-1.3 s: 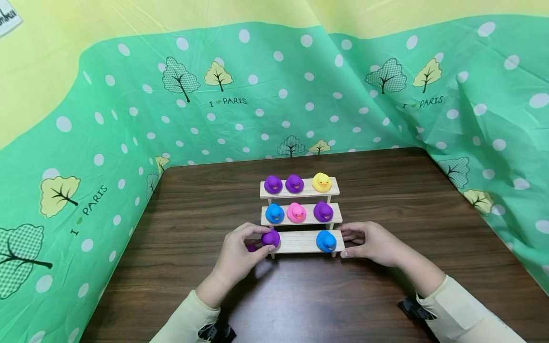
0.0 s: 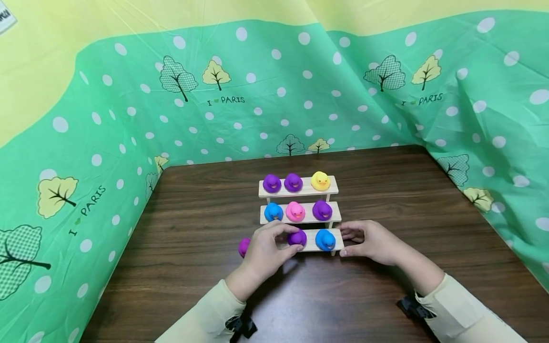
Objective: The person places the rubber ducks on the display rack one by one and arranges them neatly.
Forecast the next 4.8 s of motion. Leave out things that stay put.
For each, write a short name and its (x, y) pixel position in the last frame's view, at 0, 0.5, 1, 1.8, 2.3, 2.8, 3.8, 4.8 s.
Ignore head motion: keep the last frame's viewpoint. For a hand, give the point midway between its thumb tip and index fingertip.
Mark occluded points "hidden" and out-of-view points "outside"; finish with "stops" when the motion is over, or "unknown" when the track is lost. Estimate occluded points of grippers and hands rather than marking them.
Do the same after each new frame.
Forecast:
left hand: (309, 240) (311, 241) (311, 241) (291, 241) (258, 235) (257, 251) (256, 248) (258, 243)

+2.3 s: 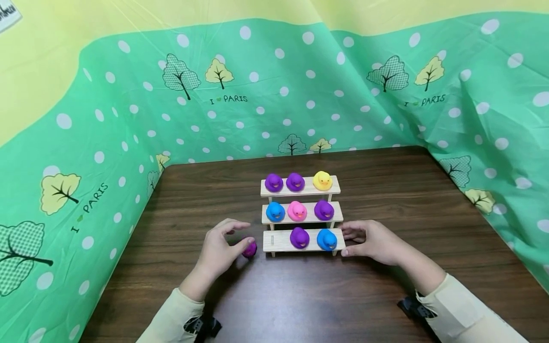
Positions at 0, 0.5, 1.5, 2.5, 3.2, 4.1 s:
magenta rubber duck: (250, 249) (248, 247) (247, 247) (250, 240) (262, 239) (274, 240)
left hand: (260, 234) (258, 250) (257, 247) (260, 242) (271, 239) (285, 240)

